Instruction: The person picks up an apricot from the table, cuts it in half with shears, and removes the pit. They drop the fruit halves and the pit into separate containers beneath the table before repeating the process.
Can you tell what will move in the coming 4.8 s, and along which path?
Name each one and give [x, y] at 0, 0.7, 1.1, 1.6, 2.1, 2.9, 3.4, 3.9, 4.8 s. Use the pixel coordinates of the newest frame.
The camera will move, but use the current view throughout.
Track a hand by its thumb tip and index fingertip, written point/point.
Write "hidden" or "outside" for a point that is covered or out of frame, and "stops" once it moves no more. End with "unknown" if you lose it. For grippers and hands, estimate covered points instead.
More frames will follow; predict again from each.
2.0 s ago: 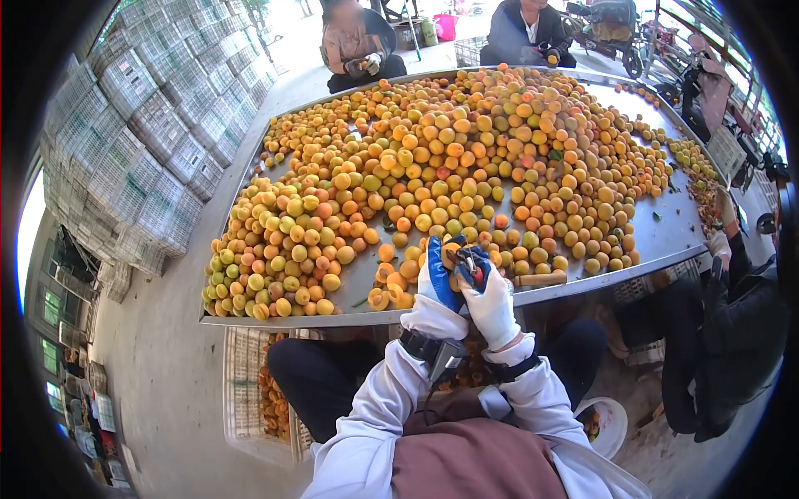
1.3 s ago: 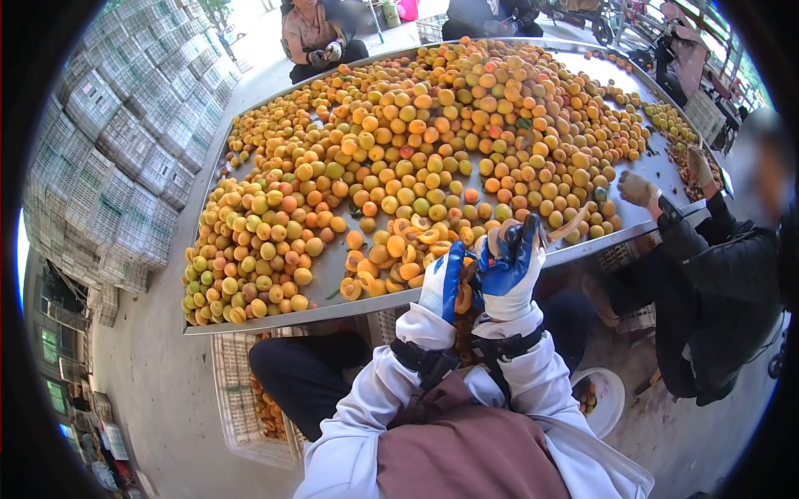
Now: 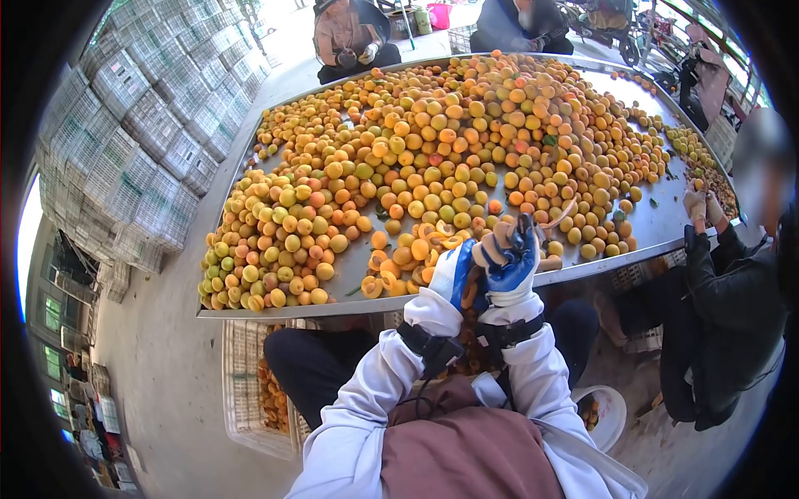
small curved cutting shears: [546, 226] [471, 247] [472, 252] [476, 241] [484, 246] [507, 243] [513, 250] [540, 249] [458, 265]
orange apricot: [471, 287] [455, 260] [458, 266] [461, 273] [470, 271] [375, 264] hidden hidden hidden
left hand: [483, 257]/[483, 260] [452, 214]/[468, 221] [459, 218]/[471, 226] [462, 213]/[475, 218] [477, 216]/[486, 212] [361, 228]/[387, 225] [286, 268]/[279, 249] [418, 146]/[414, 125] [427, 237]/[431, 207]
right hand: [528, 220]/[517, 241] [461, 260]/[467, 239] [462, 262]/[468, 239] [462, 251]/[473, 236] [473, 253]/[485, 237] [493, 247]/[502, 241] [503, 256]/[509, 249] [527, 257]/[533, 246] [454, 281]/[453, 272]

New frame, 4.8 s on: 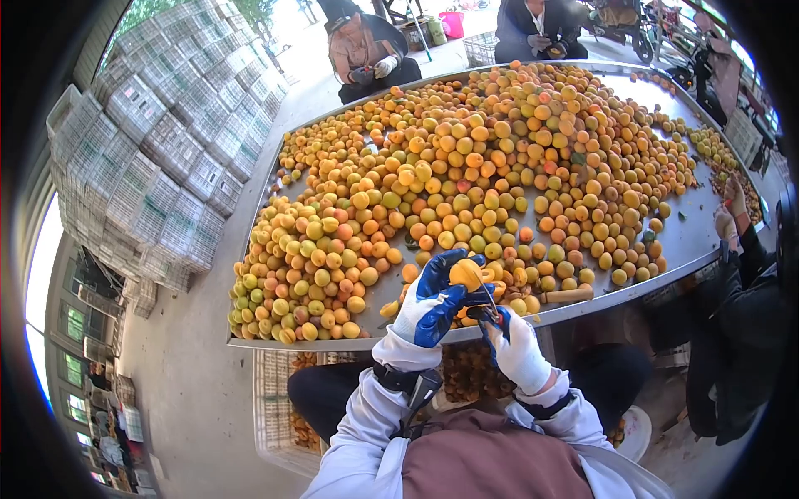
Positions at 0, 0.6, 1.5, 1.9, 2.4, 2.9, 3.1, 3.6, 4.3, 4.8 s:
small curved cutting shears: [491, 308] [491, 320] [502, 327] [509, 323] [509, 325] [493, 330] [497, 328] [501, 322] [538, 276] [540, 284]
yellow-orange apricot: [466, 274] [472, 298] [488, 302] [487, 300] [489, 305] [479, 298] [483, 295] [476, 308] [511, 308] [495, 286]
left hand: [460, 288]/[463, 253] [462, 308]/[469, 269] [488, 315]/[488, 298] [490, 318]/[487, 283] [492, 322]/[488, 288] [491, 309]/[483, 291] [492, 305]/[490, 277] [489, 319]/[469, 260] [514, 328]/[513, 286] [479, 285]/[487, 269]
right hand: [487, 325]/[485, 315] [485, 335]/[482, 327] [488, 332]/[490, 327] [496, 334]/[489, 327] [499, 332]/[494, 325] [483, 325]/[472, 336] [481, 323]/[471, 329] [485, 328]/[481, 331] [526, 292]/[513, 294] [520, 285]/[511, 285]

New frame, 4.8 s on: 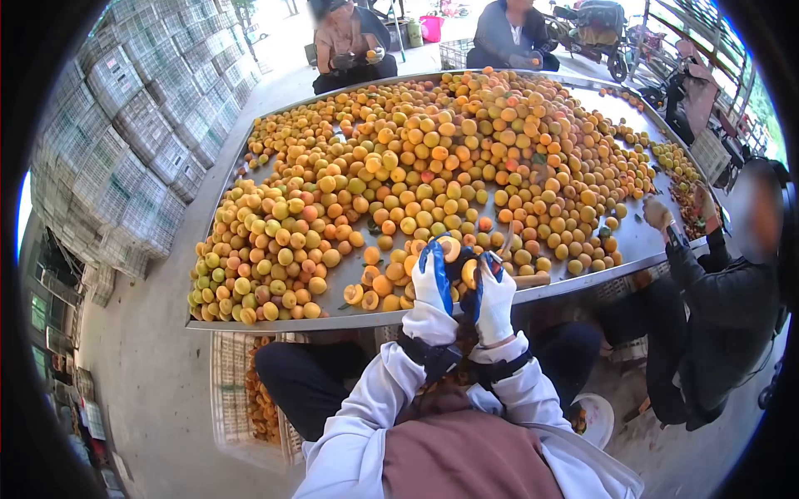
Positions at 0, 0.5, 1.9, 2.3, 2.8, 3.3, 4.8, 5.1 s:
small curved cutting shears: [499, 259] [538, 219] [545, 245] [545, 244] [476, 251] [464, 262] [491, 253] [514, 253]
yellow-orange apricot: [457, 258] [453, 267] [483, 273] [472, 289] [445, 277] [435, 284] hidden hidden
left hand: [443, 253]/[450, 241] [442, 246]/[454, 244] [478, 258]/[481, 248] [468, 267]/[475, 261] [439, 234]/[447, 226] [440, 247]/[451, 253] [230, 330]/[211, 312] [339, 263]/[327, 243]
right hand: [480, 259]/[472, 260] [526, 212]/[508, 217] [536, 229]/[529, 245] [538, 232]/[531, 253] [462, 257]/[464, 259] [451, 274]/[458, 250] [480, 258]/[487, 252] [505, 258]/[502, 254]

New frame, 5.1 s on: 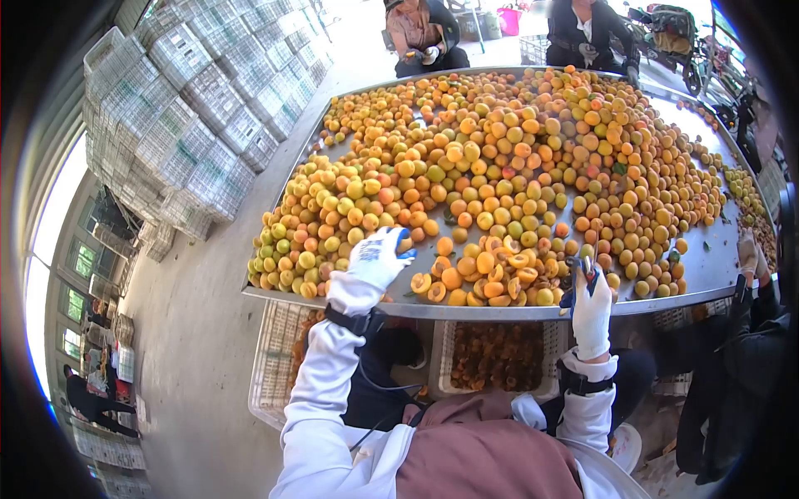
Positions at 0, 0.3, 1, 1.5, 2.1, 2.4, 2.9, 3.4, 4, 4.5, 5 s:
small curved cutting shears: [589, 269] [608, 277] [588, 282] [557, 293] [565, 301] [571, 307] [565, 308] [564, 303] [563, 307] [549, 293] [557, 284]
yellow apricot: hidden hidden [504, 166] [546, 245] [563, 264] [571, 277] [567, 276] [567, 275] [571, 275] [558, 266] [547, 288]
left hand: [411, 255]/[402, 233] [453, 199]/[444, 170] [513, 176]/[504, 153] [533, 246]/[542, 224] [557, 267]/[560, 242] [568, 301]/[573, 233] [569, 288]/[571, 274] [574, 282]/[575, 261] [582, 284]/[579, 259] [559, 264]/[566, 257] [551, 294]/[554, 280]
right hand: [579, 274]/[577, 269] [600, 282]/[600, 271] [582, 288]/[588, 277] [551, 305]/[548, 295] [556, 312]/[560, 300] [563, 313]/[561, 310] [556, 312]/[559, 305] [555, 311]/[557, 299] [554, 309]/[553, 301] [537, 295]/[530, 298] [544, 297]/[551, 278]

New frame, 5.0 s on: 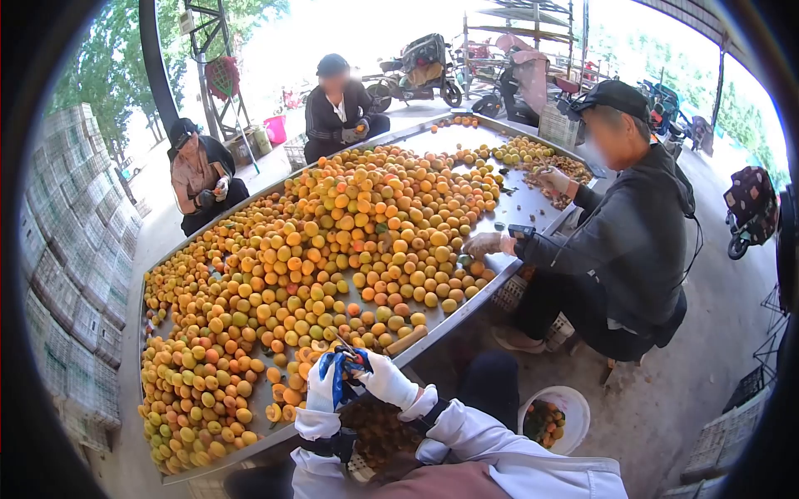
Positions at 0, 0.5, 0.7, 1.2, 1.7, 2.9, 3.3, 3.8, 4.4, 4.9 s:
small curved cutting shears: [353, 357] [367, 337] [378, 326] [341, 348] [391, 312] [399, 322] [358, 336] [359, 341] [391, 315] [413, 317]
yellow apricot: [346, 366] [349, 355] [341, 355] [300, 365] [339, 371] [342, 365] [333, 362] [323, 357] [312, 352] hidden
left hand: [350, 368]/[346, 356] [335, 364]/[342, 355] [313, 360]/[326, 350] [281, 366]/[301, 352] [328, 367]/[333, 356] [331, 349]/[340, 351] [322, 336]/[333, 329] [344, 345]/[342, 333] [316, 350]/[312, 341] [311, 364]/[306, 360]
right hand: [349, 372]/[346, 356] [357, 348]/[354, 345] [366, 337]/[360, 337] [337, 357]/[340, 344] [381, 311]/[368, 328] [380, 319]/[376, 337] [344, 341]/[344, 350] [346, 352]/[341, 352] [378, 322]/[381, 322] [397, 325]/[399, 325]

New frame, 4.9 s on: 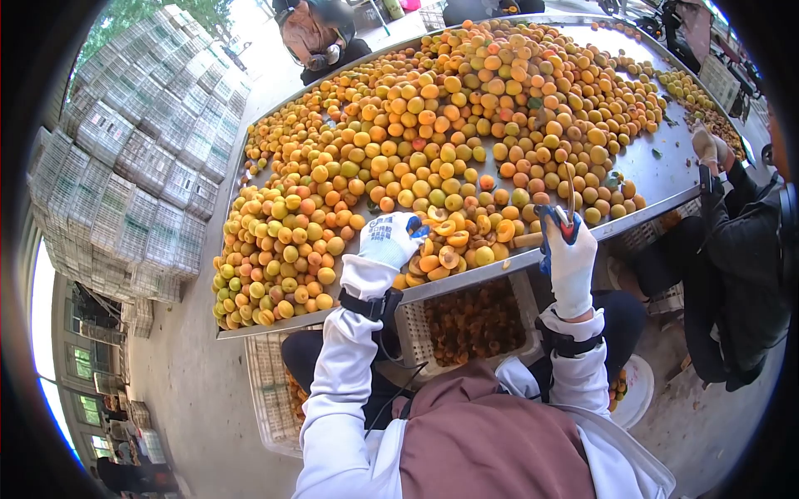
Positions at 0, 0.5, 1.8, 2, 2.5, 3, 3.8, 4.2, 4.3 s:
small curved cutting shears: [568, 216] [574, 223] [567, 224] [560, 231] [539, 233] [552, 228] [555, 238] [529, 251] [525, 259]
handful of apricot halves: hidden hidden [383, 243] [241, 318] hidden hidden hidden hidden hidden
deep orange apricot: hidden hidden hidden hidden hidden hidden [481, 136] [509, 213] [505, 220]
left hand: [423, 234]/[418, 228] [331, 256]/[327, 243] [392, 246]/[376, 217] [256, 317]/[240, 303] [271, 296]/[249, 272] [429, 129]/[420, 110] [479, 143]/[477, 127] [507, 224]/[512, 191] [507, 233]/[506, 192]
right hand: [547, 217]/[547, 219] [551, 221]/[551, 225] [547, 228]/[547, 224] [540, 237]/[540, 234] [524, 246]/[526, 232] [541, 244]/[546, 225] [550, 260]/[553, 243] [529, 274]/[528, 259] [525, 278]/[525, 263]

